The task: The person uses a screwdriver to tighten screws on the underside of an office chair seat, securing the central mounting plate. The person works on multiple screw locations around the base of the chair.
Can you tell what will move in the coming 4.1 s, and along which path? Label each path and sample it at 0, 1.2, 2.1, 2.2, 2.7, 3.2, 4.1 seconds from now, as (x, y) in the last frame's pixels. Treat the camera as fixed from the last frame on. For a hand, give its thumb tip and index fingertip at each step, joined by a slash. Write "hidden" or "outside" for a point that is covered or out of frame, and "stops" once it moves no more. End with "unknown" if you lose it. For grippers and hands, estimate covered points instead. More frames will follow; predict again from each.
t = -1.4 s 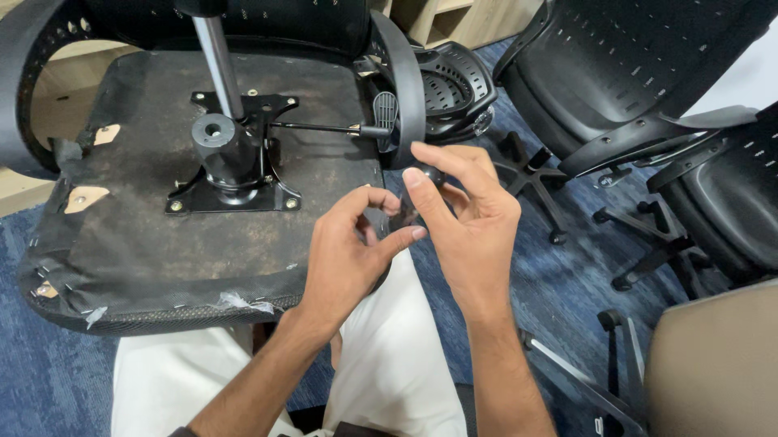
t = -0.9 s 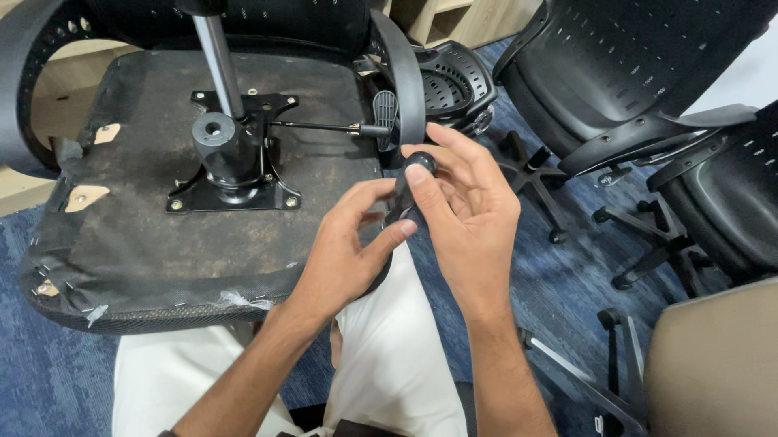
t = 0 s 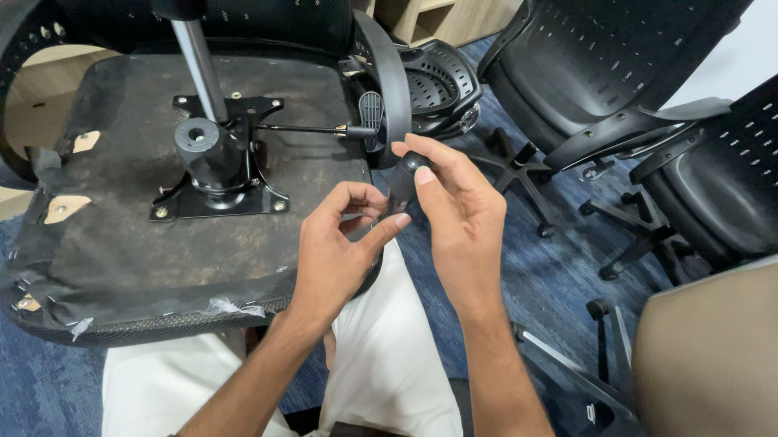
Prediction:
black-handled screwdriver: (402, 186) (385, 185) (405, 177) (398, 180) (400, 183) (404, 176) (394, 188)
left hand: (405, 219)/(383, 202) (405, 221)/(389, 192) (400, 210)/(391, 183) (401, 217)/(383, 192) (408, 220)/(391, 184) stops
right hand: (423, 171)/(412, 136) (385, 171)/(391, 131) (421, 165)/(418, 132) (407, 172)/(412, 139) (410, 161)/(415, 127) (426, 170)/(417, 135) (400, 160)/(408, 124)

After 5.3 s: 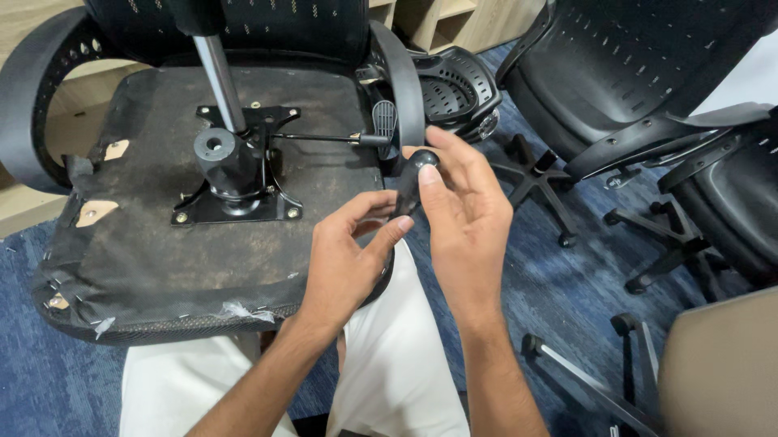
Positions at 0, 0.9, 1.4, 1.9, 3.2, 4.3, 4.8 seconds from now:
right hand: (427, 177)/(432, 139) (411, 177)/(424, 140) (420, 173)/(429, 129) (408, 174)/(425, 133) (421, 164)/(424, 127) (428, 173)/(420, 137) (408, 173)/(411, 141)

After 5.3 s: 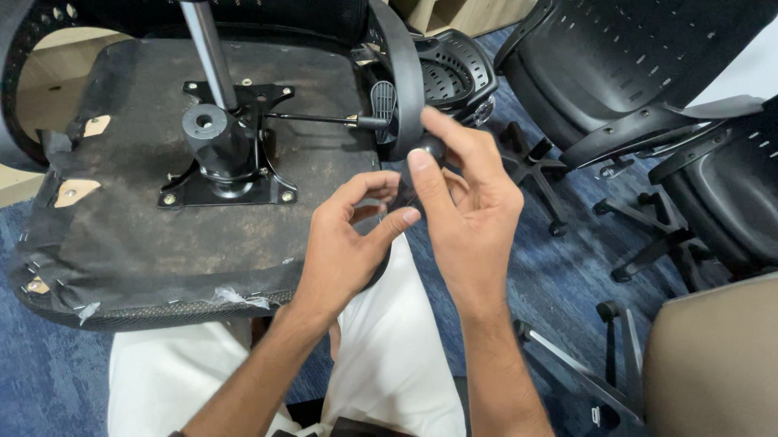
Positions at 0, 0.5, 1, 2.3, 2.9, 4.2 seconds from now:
black-handled screwdriver: (408, 176) (414, 164) (414, 166) (410, 173) (406, 163) (424, 180)
right hand: (418, 152)/(427, 107) (428, 152)/(435, 108) (432, 161)/(429, 122) (414, 161)/(425, 120) (419, 152)/(425, 107) (404, 168)/(423, 130)

